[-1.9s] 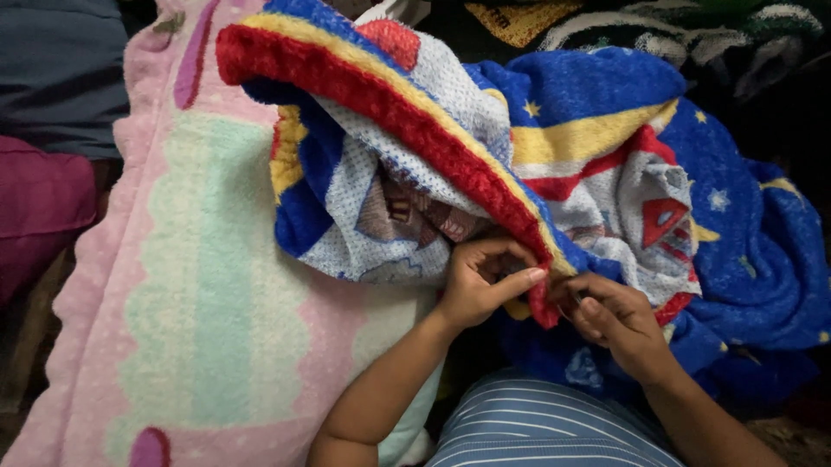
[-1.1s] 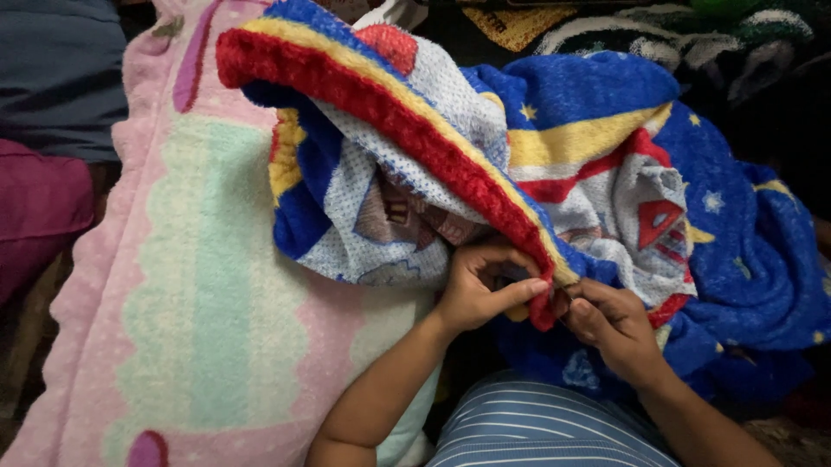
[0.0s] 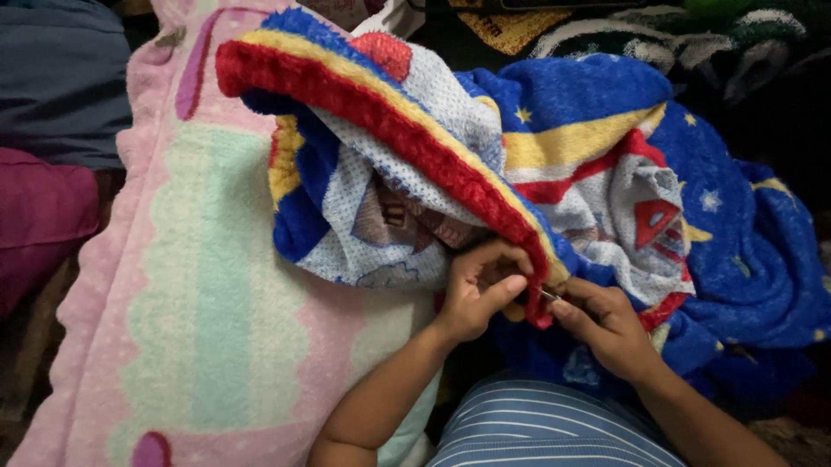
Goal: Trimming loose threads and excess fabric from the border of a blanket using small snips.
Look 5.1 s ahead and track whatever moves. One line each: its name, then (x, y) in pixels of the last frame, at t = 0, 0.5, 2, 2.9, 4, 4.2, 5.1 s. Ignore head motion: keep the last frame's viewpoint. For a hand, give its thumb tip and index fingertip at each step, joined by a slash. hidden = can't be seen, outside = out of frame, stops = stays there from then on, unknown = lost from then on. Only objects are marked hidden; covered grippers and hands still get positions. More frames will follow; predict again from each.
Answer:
small metal thread snips: (556, 298) (552, 308) (567, 306) (565, 304) (570, 299) (568, 310) (665, 179)
left hand: (531, 281)/(531, 273) (531, 285)/(508, 286) (538, 283)/(529, 277) stops
right hand: (559, 301)/(548, 313) (542, 320)/(539, 310) (584, 302)/(564, 298) (571, 298)/(551, 312) (581, 294)/(563, 304) (578, 310)/(560, 315) (622, 32)/(627, 1)

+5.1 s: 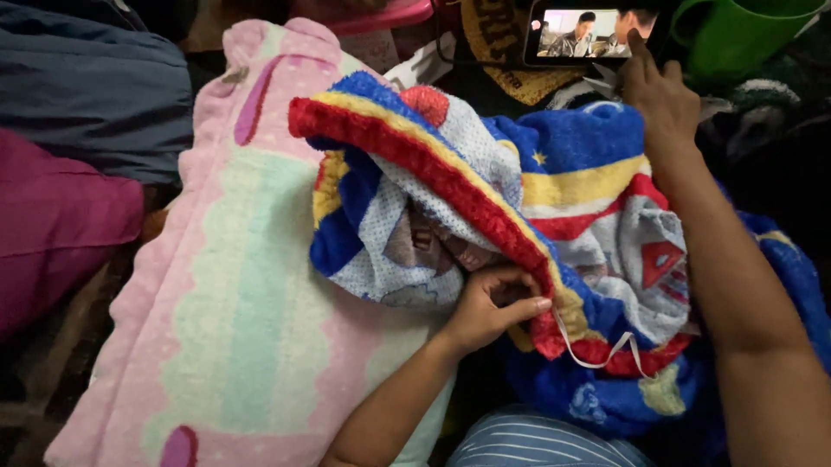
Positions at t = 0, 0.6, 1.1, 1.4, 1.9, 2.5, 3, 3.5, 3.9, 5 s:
small metal thread snips: (665, 215) (735, 123) (600, 297) (600, 310) (617, 322) (617, 371) (614, 353) (599, 340) (598, 339) (586, 334)
left hand: (541, 308)/(537, 300) (542, 302)/(537, 297) (553, 303)/(540, 304) (564, 309)/(541, 296) (555, 308)/(546, 299) (549, 309)/(543, 298) stops
right hand: (628, 88)/(632, 64) (704, 97)/(710, 108) (558, 300)/(566, 271) (556, 305)/(566, 285) (573, 317)/(573, 302) (640, 370)/(575, 343) (629, 322)/(574, 299) (610, 315)/(565, 316) (610, 320)/(570, 324) (593, 324)/(567, 337)

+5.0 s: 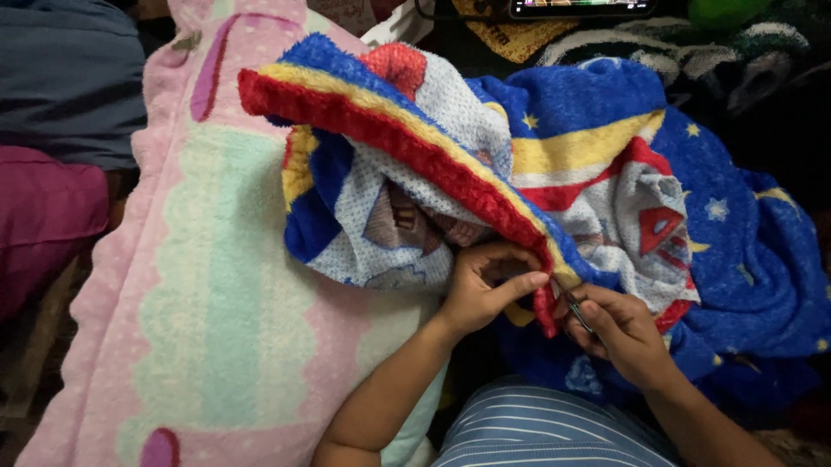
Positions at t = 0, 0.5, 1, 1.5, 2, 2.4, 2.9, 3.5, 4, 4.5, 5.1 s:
small metal thread snips: (579, 313) (577, 310) (572, 305) (566, 299) (582, 312) (574, 305) (567, 298) (577, 309) (572, 304) (569, 295) (571, 319)
left hand: (538, 284)/(538, 273) (538, 285)/(539, 274) (537, 284)/(538, 274) (541, 288)/(541, 276) (537, 289)/(537, 277) (537, 290)/(537, 279) (538, 294)/(538, 280) (532, 294)/(534, 279) (533, 296)/(534, 281) (539, 299)/(538, 287) (558, 304)/(542, 278)
right hand: (586, 302)/(559, 315) (582, 302)/(557, 312) (579, 301)/(556, 310) (574, 298)/(560, 312) (595, 310)/(567, 320) (586, 301)/(562, 317) (578, 300)/(569, 322) (590, 308)/(562, 312) (583, 300)/(562, 317) (577, 299)/(568, 323) (546, 326)/(556, 297)

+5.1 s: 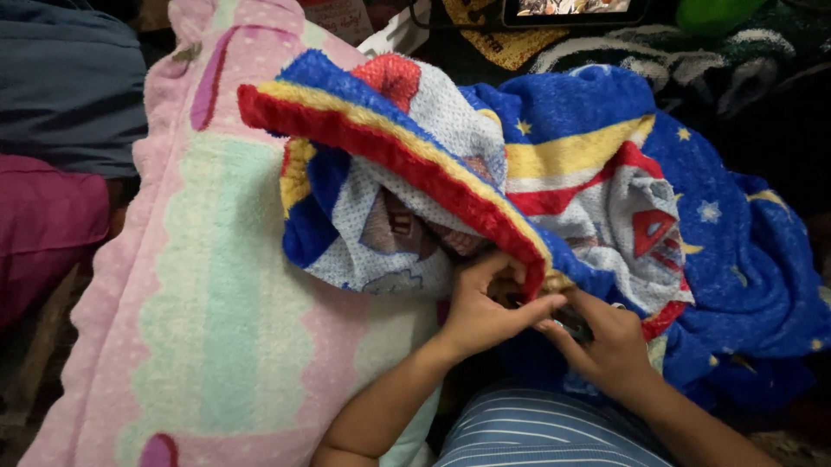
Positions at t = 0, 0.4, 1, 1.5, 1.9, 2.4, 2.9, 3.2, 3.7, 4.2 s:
left hand: (554, 306)/(539, 280) (532, 286)/(523, 278) (534, 302)/(534, 290) (534, 301)/(533, 290) (535, 302)/(534, 292) (535, 306)/(537, 293) (531, 302)/(532, 291) (529, 302)/(530, 291) (527, 303)/(530, 292) (539, 311)/(538, 291)
right hand: (543, 329)/(553, 300) (574, 337)/(570, 317) (592, 322)/(562, 315) (585, 315)/(562, 313) (578, 316)/(568, 326) (572, 314)/(570, 331) (590, 313)/(565, 311) (594, 314)/(557, 318) (586, 318)/(554, 319) (554, 333)/(566, 320)

